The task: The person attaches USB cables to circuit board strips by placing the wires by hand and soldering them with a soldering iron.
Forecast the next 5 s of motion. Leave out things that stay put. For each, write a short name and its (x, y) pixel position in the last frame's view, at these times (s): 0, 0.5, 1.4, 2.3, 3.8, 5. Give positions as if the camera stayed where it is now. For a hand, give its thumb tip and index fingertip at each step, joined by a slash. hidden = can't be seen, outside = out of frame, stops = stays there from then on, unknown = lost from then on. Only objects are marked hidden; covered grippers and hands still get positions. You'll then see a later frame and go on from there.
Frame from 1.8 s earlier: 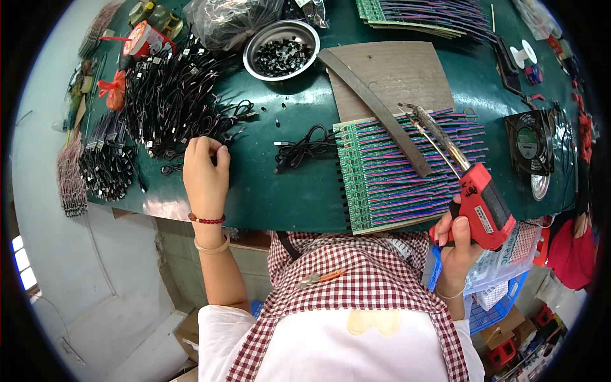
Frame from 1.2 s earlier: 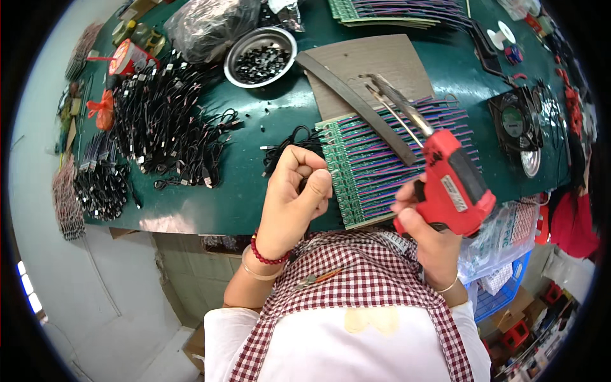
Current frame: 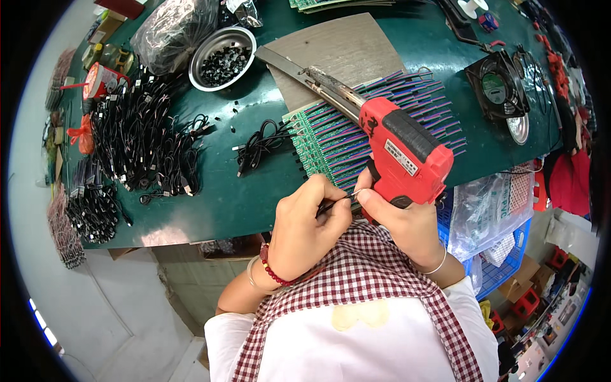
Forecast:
red soldering gun: (391, 138) (397, 136) (415, 182) (410, 188) (440, 171) (378, 147)
coiled black USB cable: (327, 205) (320, 200) (287, 150) (281, 142) (267, 158) (267, 158)
left hand: (340, 200)/(335, 199) (338, 194)/(332, 193) (293, 144)/(288, 143) (294, 145)/(290, 145) (214, 157)/(194, 144) (332, 200)/(325, 198)
right hand: (363, 197)/(364, 182) (368, 191)/(369, 175) (400, 218)/(402, 202) (394, 220)/(397, 207) (423, 199)/(422, 176) (353, 201)/(371, 158)

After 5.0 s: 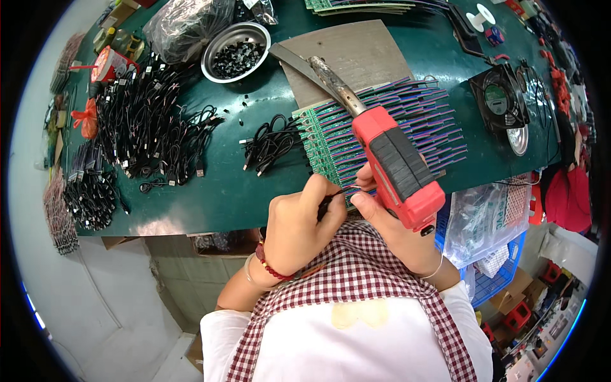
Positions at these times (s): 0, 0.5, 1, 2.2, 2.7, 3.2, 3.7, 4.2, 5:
red soldering gun: (384, 148) (398, 130) (402, 139) (413, 195) (403, 201) (408, 201) (403, 200) (413, 198) (406, 205)
coiled black USB cable: (327, 203) (332, 212) (331, 207) (296, 154) hidden hidden hidden hidden hidden
left hand: (337, 197)/(329, 195) (355, 210)/(346, 206) (350, 202)/(341, 200) (301, 149)/(297, 149) stops
right hand: (357, 198)/(377, 158) (375, 190)/(377, 157) (370, 193)/(373, 182) (397, 226)/(400, 210) (387, 231)/(393, 213) (389, 231)/(395, 211) (387, 230)/(394, 213) (393, 229)/(398, 215) (388, 235)/(395, 219)

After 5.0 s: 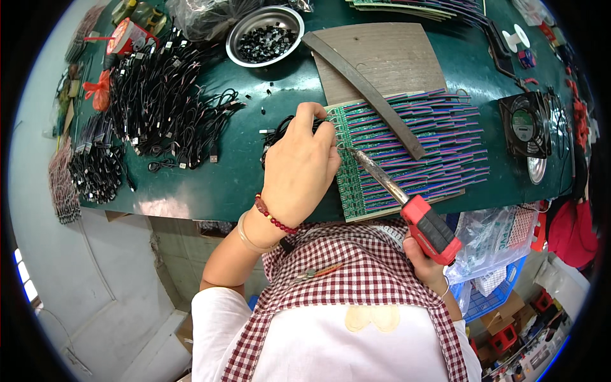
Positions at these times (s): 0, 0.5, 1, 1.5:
red soldering gun: (421, 217) (431, 217) (462, 205) (477, 198)
left hand: (328, 147)/(324, 143) (328, 146)/(325, 143) (248, 122)/(239, 116) (216, 123)/(215, 125)
right hand: (399, 245)/(407, 229) (407, 243)/(414, 229) (439, 227)/(442, 205) (454, 221)/(454, 199)

